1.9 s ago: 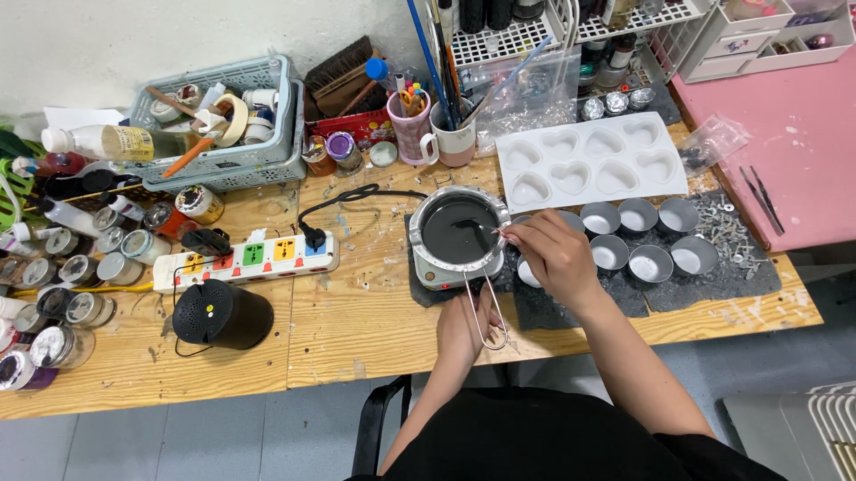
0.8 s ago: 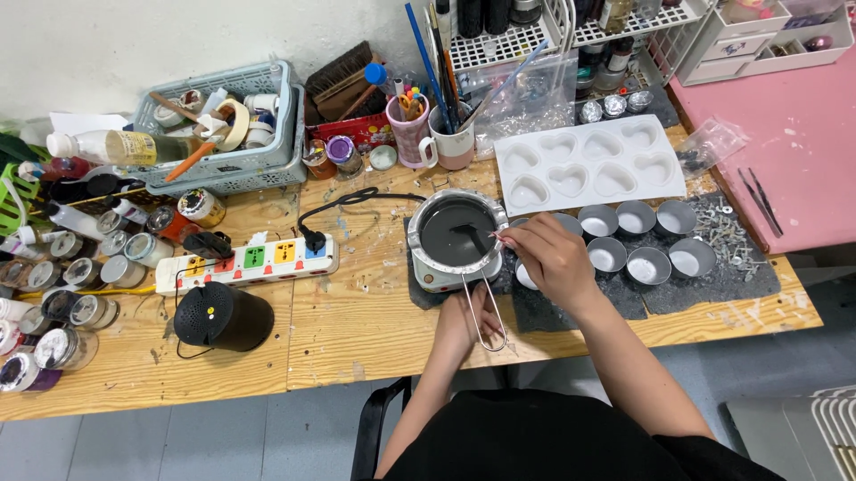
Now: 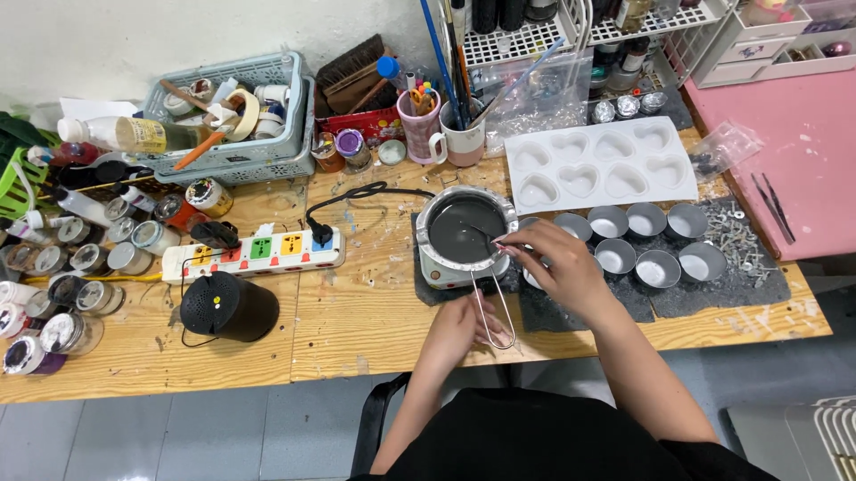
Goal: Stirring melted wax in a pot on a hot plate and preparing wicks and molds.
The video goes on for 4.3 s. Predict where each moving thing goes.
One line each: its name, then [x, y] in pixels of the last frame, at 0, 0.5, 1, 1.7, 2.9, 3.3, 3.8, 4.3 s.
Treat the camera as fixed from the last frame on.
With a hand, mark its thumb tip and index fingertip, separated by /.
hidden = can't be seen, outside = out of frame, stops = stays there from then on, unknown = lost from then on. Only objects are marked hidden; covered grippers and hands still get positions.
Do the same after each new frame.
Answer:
metal spoon: [487, 238] [499, 213] [503, 223] [505, 224] [471, 241] [493, 242] [495, 229] [480, 236]
left hand: [475, 295]/[491, 312] [486, 293]/[508, 297] [479, 295]/[494, 294] [479, 295]/[491, 297] [463, 293]/[478, 301] stops
right hand: [511, 253]/[503, 239] [530, 229]/[525, 217] [544, 201]/[531, 205] [527, 206]/[517, 212] [506, 263]/[488, 247] [518, 259]/[510, 243] [514, 249]/[509, 234] [509, 264]/[495, 244]

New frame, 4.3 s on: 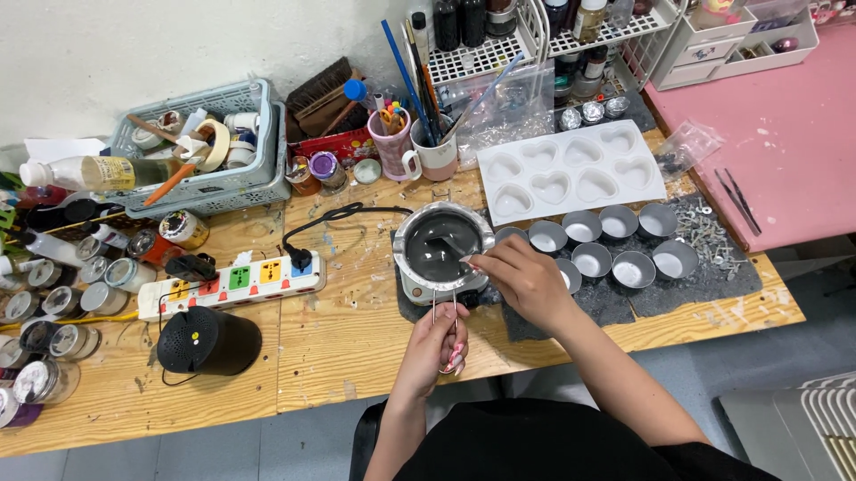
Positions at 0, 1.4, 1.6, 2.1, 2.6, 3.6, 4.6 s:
metal melting pot with wire handle: [443, 246] [446, 250] [443, 247] [445, 247] [447, 251] [545, 226] [603, 210]
metal spoon: [456, 250] [493, 245] [487, 239] [494, 229] [496, 231] [611, 213] [691, 203]
left hand: [449, 310]/[464, 315] [453, 314]/[472, 320] [453, 311]/[471, 316] [466, 309]/[478, 315] [473, 313]/[483, 317] [560, 296]/[567, 305] [618, 277]/[624, 286]
right hand: [486, 275]/[471, 257] [522, 270]/[512, 258] [525, 263]/[511, 247] [522, 225]/[515, 217] [514, 224]/[505, 221] [646, 198]/[637, 194] [778, 167]/[761, 177]

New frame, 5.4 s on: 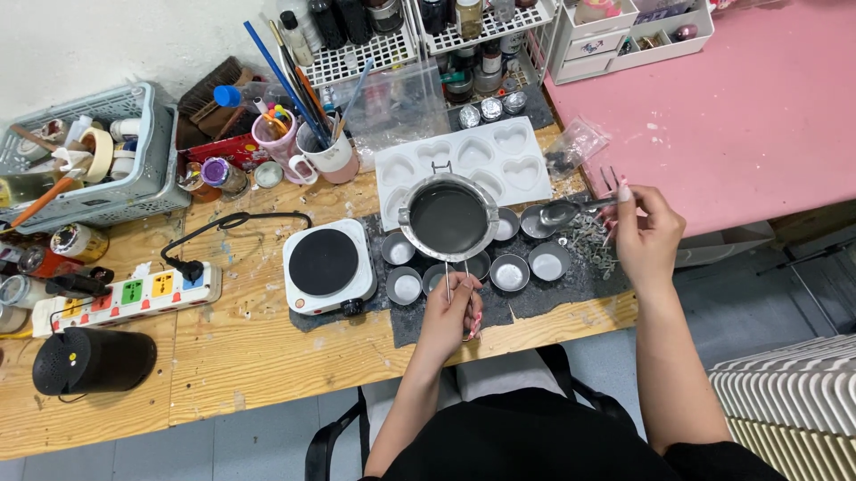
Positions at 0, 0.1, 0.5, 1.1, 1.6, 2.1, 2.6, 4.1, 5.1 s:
metal melting pot with wire handle: [448, 218] [447, 218] [453, 223] [459, 222] [450, 220] [444, 221] [447, 221] [428, 226] [440, 227]
metal spoon: [582, 207] [582, 203] [546, 194] [507, 216] [546, 204] [579, 208] [562, 198] [547, 205] [497, 213]
left hand: [468, 280]/[478, 287] [467, 280]/[477, 288] [470, 286]/[481, 294] [475, 286]/[484, 294] [469, 284]/[480, 291] [463, 282]/[475, 289] [466, 284]/[476, 291] [451, 285]/[462, 292] [461, 290]/[471, 297]
right hand: [622, 190]/[615, 191] [613, 196]/[608, 192] [618, 176]/[610, 178] [554, 185]/[544, 189] [618, 168]/[605, 179] [636, 182]/[627, 190] [644, 174]/[632, 182] [607, 172]/[597, 180] [544, 200]/[536, 194]

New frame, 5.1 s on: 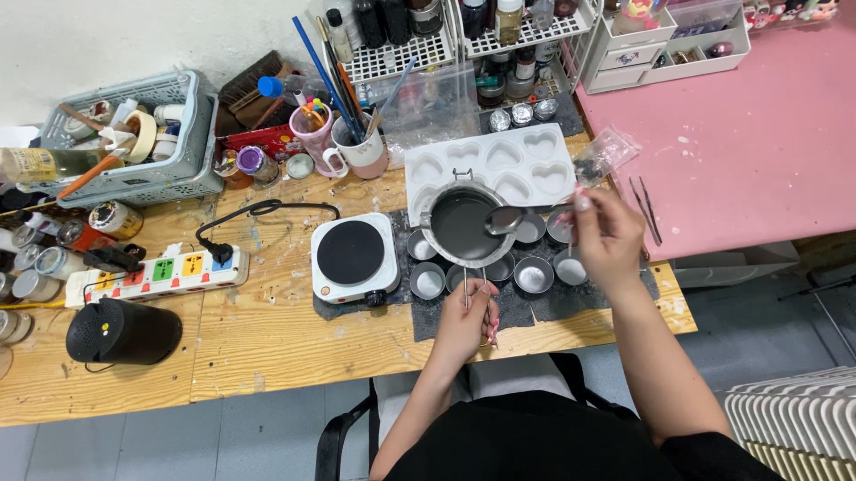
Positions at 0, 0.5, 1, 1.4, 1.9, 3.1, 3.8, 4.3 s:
metal melting pot with wire handle: [468, 223] [469, 225] [467, 226] [466, 225] [446, 226] [436, 229] [440, 227] [427, 227]
metal spoon: [530, 211] [513, 217] [512, 216] [514, 220] [537, 205] [508, 202] [494, 217] [535, 205]
left hand: [486, 286]/[495, 294] [486, 288]/[494, 295] [485, 288]/[494, 296] [485, 287]/[493, 295] [468, 288]/[478, 293] [461, 288]/[472, 294] [463, 288]/[474, 294] [454, 284]/[463, 289]
right hand: [579, 200]/[571, 194] [551, 206]/[546, 201] [553, 198]/[546, 199] [571, 183]/[560, 192] [603, 166]/[589, 178] [567, 187]/[558, 189] [549, 177]/[537, 189] [588, 169]/[578, 179]

